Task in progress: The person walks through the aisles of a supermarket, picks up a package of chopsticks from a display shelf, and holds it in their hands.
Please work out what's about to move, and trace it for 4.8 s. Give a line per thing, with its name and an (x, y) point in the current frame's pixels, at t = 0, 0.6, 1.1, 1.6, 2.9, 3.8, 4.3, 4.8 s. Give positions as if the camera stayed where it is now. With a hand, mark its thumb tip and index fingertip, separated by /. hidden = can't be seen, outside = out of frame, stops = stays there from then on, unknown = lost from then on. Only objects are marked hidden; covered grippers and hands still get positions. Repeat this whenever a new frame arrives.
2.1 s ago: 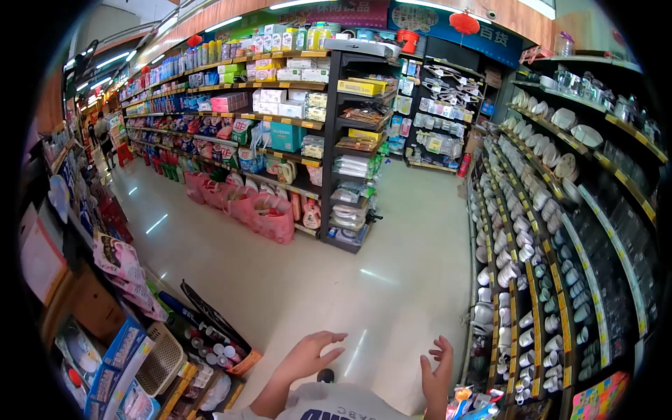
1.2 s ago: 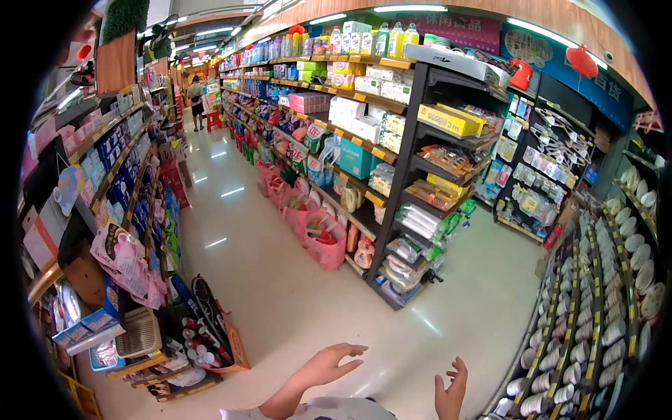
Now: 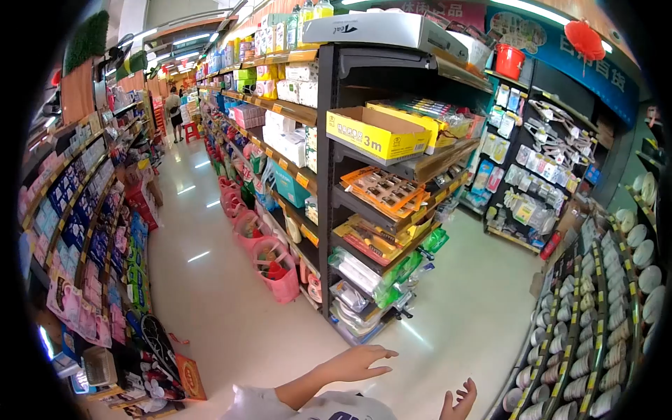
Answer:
left hand: (389, 370)/(397, 354) (415, 333)/(410, 319) (427, 330)/(419, 321) (403, 340)/(393, 328) (375, 360)/(366, 347) (393, 347)/(385, 334) stops
right hand: (448, 394)/(470, 380) (465, 311)/(472, 292) (453, 313)/(454, 293) (432, 320)/(434, 298) (412, 334)/(409, 311) (426, 325)/(426, 303) stops

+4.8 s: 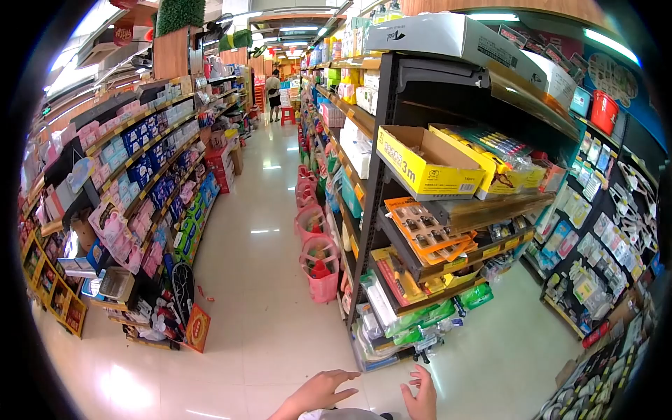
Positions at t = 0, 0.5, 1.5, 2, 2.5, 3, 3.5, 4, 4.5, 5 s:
left hand: (356, 391)/(358, 375) (358, 393)/(359, 378) (358, 396)/(360, 379) (359, 395)/(361, 379) (360, 393)/(363, 377) (318, 389)/(323, 375) (278, 385)/(283, 369) (276, 377)/(282, 362) stops

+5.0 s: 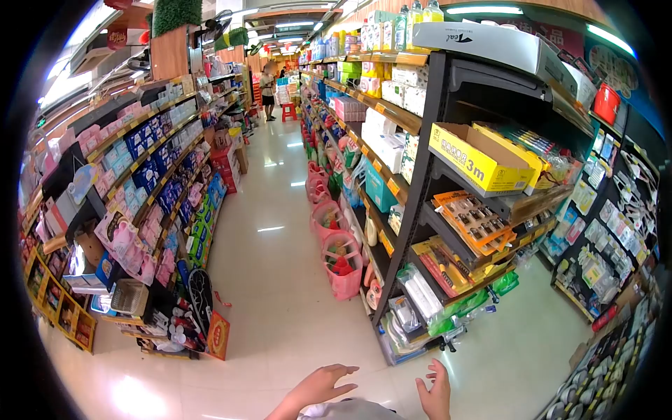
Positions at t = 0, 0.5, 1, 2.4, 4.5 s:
left hand: (355, 386)/(357, 369) (347, 390)/(348, 373) (347, 392)/(348, 375) (347, 400)/(347, 382) (344, 412)/(346, 395)
right hand: (416, 383)/(434, 361) (406, 383)/(423, 361) (405, 383)/(421, 360) (402, 390)/(416, 371) unknown

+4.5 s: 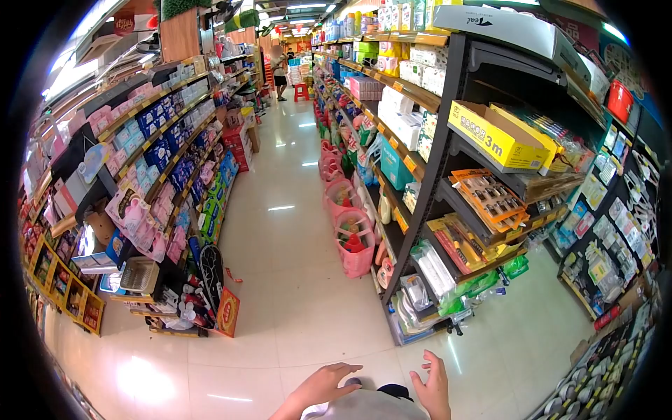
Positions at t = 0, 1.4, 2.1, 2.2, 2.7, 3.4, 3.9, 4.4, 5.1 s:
left hand: (359, 386)/(361, 368) (361, 383)/(361, 363) (373, 385)/(374, 363) (374, 384)/(374, 359) unknown

